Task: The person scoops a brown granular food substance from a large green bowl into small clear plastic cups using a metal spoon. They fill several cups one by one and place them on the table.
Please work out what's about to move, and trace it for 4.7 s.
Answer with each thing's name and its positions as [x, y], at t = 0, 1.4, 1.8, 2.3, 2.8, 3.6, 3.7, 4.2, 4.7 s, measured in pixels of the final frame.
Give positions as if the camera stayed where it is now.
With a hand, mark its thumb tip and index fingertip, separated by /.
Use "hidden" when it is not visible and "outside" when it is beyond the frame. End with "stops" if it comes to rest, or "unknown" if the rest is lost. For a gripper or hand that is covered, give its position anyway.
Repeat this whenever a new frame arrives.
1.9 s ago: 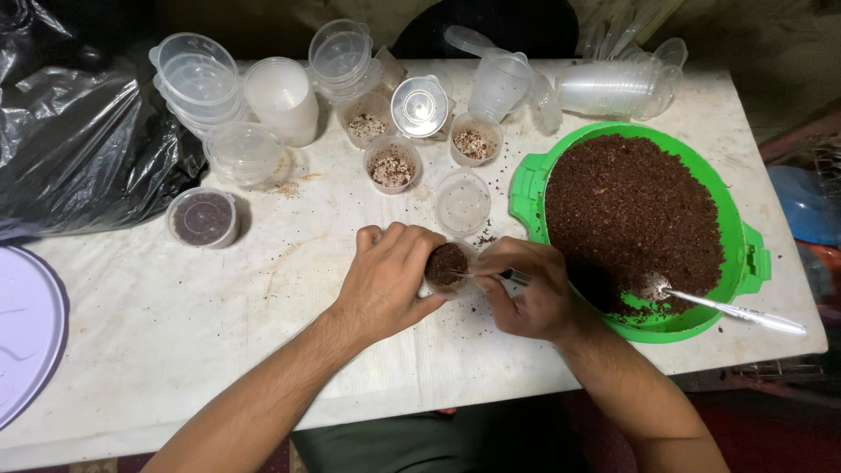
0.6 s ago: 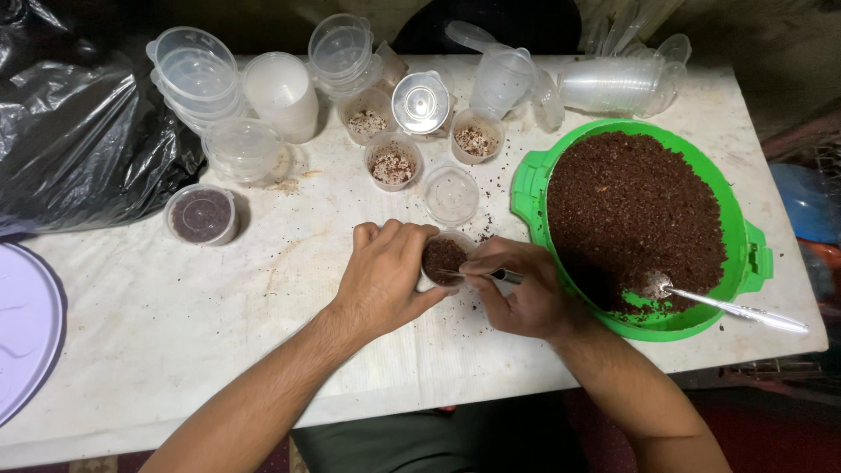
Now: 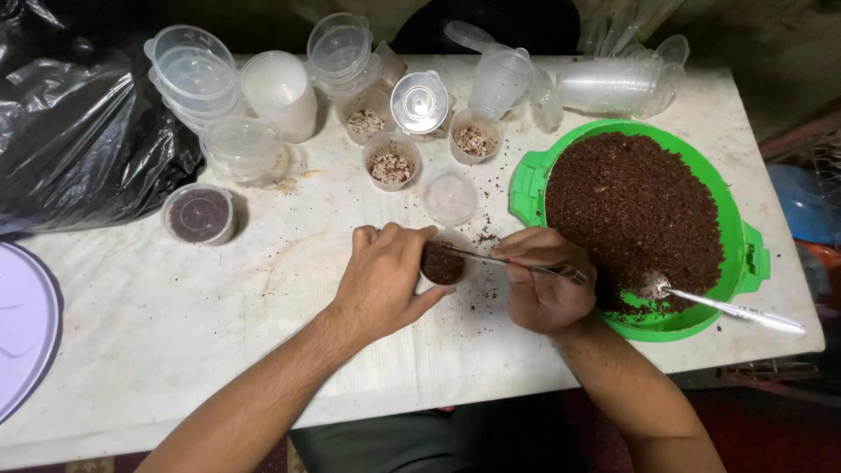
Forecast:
small serrated metal tongs: [510, 263] [496, 262] [492, 256] [498, 260] [490, 260] [479, 269] [475, 272] stops
right hand: [509, 265]/[507, 256] [484, 257]/[480, 254] [478, 252]/[477, 251] [487, 255]/[484, 249] [476, 257]/[476, 250] [467, 265]/[461, 264] [463, 270]/[454, 271] [467, 271]/[463, 273] [468, 281]/[464, 278]

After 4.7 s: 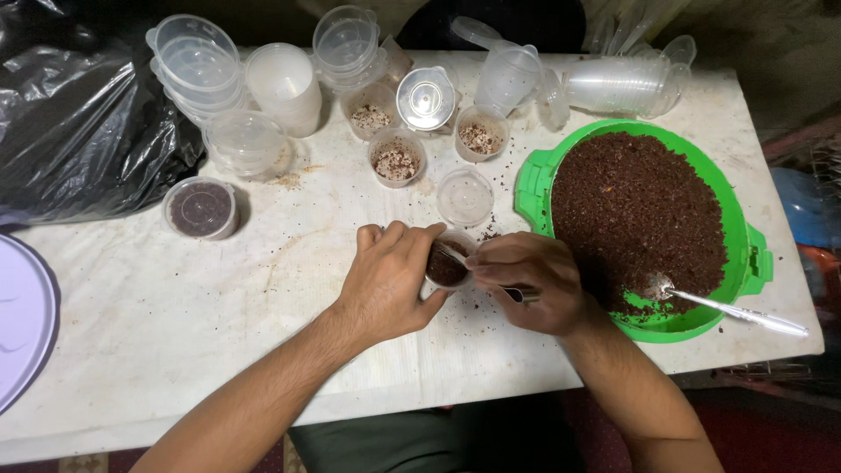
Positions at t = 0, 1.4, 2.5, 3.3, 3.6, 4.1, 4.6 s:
small serrated metal tongs: [484, 273] [499, 263] [494, 252] [498, 251] [490, 260] stops
left hand: [444, 291]/[440, 231] [448, 282]/[435, 231] [449, 280]/[432, 229] [449, 279]/[428, 227] [448, 279]/[428, 229] [448, 280]/[430, 229] [434, 276]/[433, 227]
right hand: [476, 280]/[473, 277] [499, 255]/[498, 252] [493, 244]/[491, 240] [491, 246]/[489, 241] [482, 256]/[480, 254] [490, 254]/[491, 252] [489, 255]/[486, 251]

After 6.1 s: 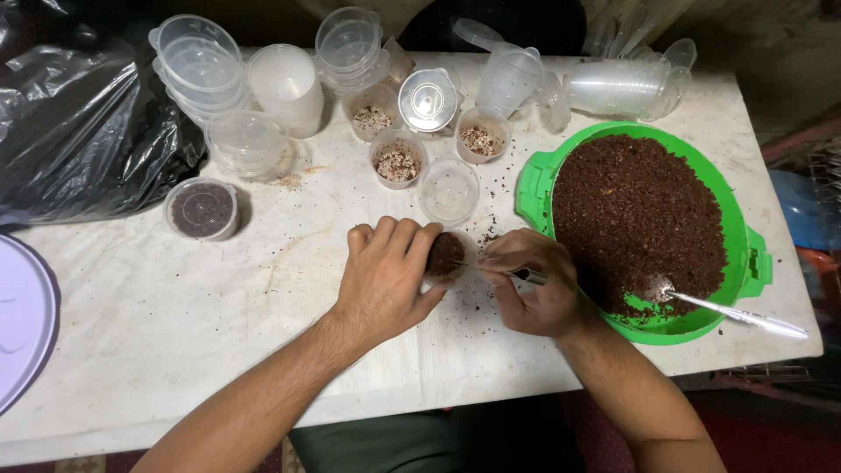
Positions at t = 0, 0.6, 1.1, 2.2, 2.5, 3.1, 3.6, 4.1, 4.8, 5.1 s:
small serrated metal tongs: [499, 269] [488, 276] [506, 267] [504, 268] [496, 268] [482, 274] [485, 273] [509, 261] [517, 294] [508, 288]
left hand: [441, 283]/[437, 229] [443, 283]/[437, 228] [440, 284]/[436, 228] [444, 288]/[434, 232] [449, 289]/[433, 232] [439, 302]/[441, 233] [446, 294]/[441, 229] stops
right hand: [488, 266]/[484, 264] [478, 273]/[474, 271] [500, 263]/[494, 259] [494, 268]/[493, 260] [488, 264]/[482, 254] [475, 277]/[471, 277] [480, 271]/[472, 274] [503, 261]/[496, 256] [518, 307]/[528, 289] [521, 303]/[513, 280]

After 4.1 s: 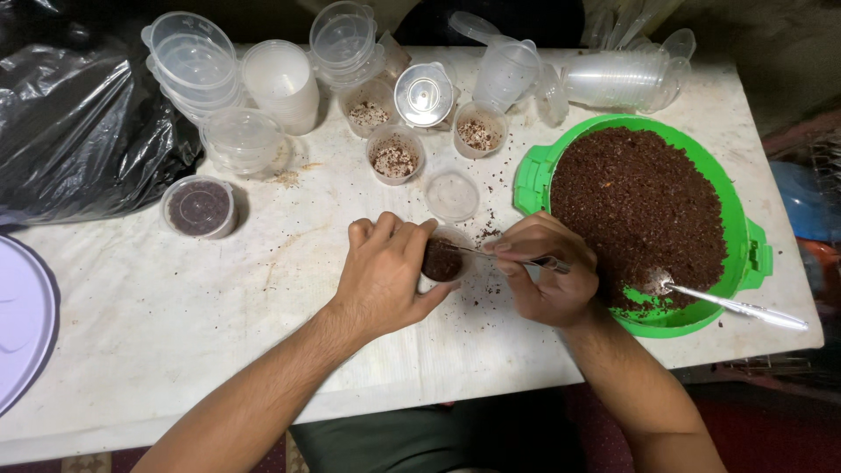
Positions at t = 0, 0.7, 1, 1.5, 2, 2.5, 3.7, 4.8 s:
small serrated metal tongs: [506, 256] [516, 290] [507, 285] [495, 281] [495, 282] [522, 287] [689, 294] [665, 310]
left hand: [450, 285]/[433, 227] [448, 288]/[432, 225] [450, 289]/[432, 228] [449, 289]/[431, 231] [449, 287]/[433, 229] [453, 288]/[436, 227] [591, 274]/[602, 249] [592, 275]/[601, 264]
right hand: [500, 257]/[493, 251] [517, 303]/[527, 285] [519, 299]/[511, 276] [517, 299]/[496, 273] [517, 300]/[499, 275] [545, 311]/[523, 279] [706, 322]/[683, 293] [690, 327]/[666, 299]

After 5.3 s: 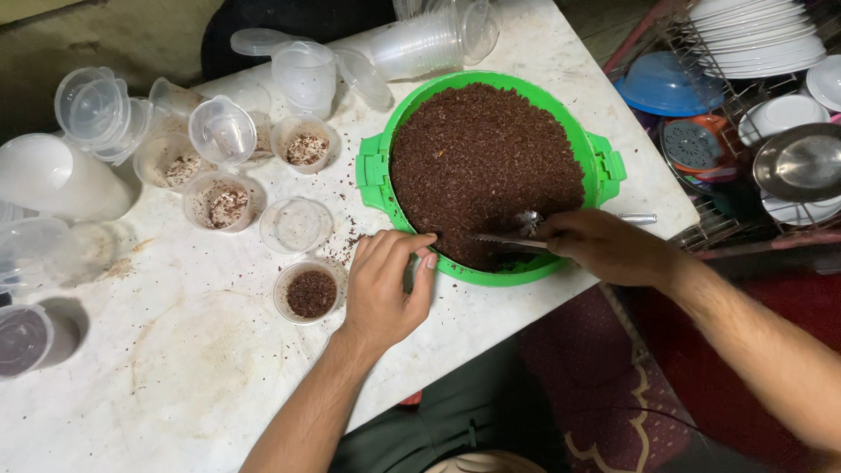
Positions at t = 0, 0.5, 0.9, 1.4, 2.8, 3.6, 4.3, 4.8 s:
small serrated metal tongs: [531, 243] [510, 238] [520, 239] [535, 228] [366, 263] [359, 285] [347, 292] [360, 291]
left hand: [431, 252]/[437, 240] [433, 253]/[439, 241] [432, 251]/[437, 242] [402, 216]/[412, 193] [185, 287]/[214, 252] [244, 281]/[222, 257] [317, 323]/[273, 278] [318, 320]/[272, 279]
right hand: [552, 238]/[535, 244] [520, 235]/[522, 256] [529, 234]/[522, 247] [546, 230]/[538, 242] [381, 260]/[376, 275] [380, 289]/[368, 273] [365, 302]/[356, 286] [372, 302]/[362, 284]

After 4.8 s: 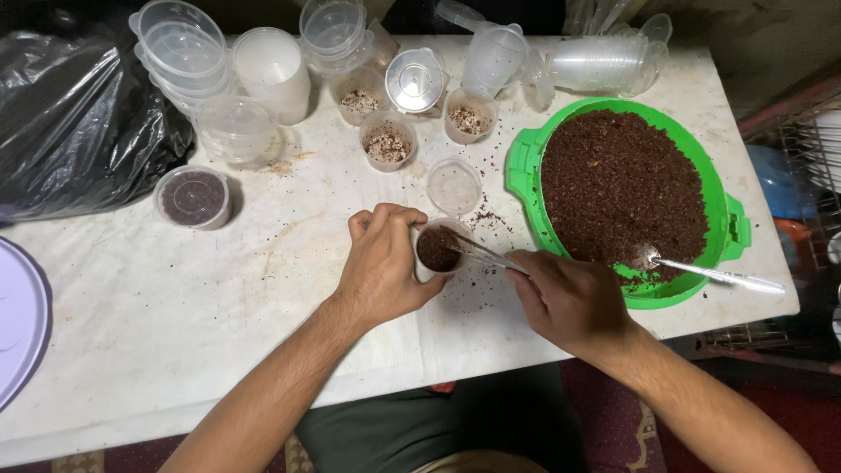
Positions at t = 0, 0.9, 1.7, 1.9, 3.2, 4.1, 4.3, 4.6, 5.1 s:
small serrated metal tongs: [501, 260] [561, 250] [676, 283] [656, 281] [627, 261] [671, 254] [669, 254] [685, 248] [626, 248]
left hand: [438, 275]/[423, 223] [458, 278]/[409, 206] [625, 244]/[632, 233] [605, 233]/[611, 222] [591, 215]/[598, 207] [564, 187]/[601, 162] [561, 198]/[587, 150] [562, 187]/[591, 162] [507, 192]/[564, 178]
right hand: [509, 273]/[505, 255] [584, 276]/[573, 251] [702, 279]/[700, 297] [675, 277]/[673, 300] [632, 258]/[634, 279] [688, 255]/[687, 277] [687, 257]/[683, 277] [696, 251]/[693, 274] [652, 255]/[653, 273]

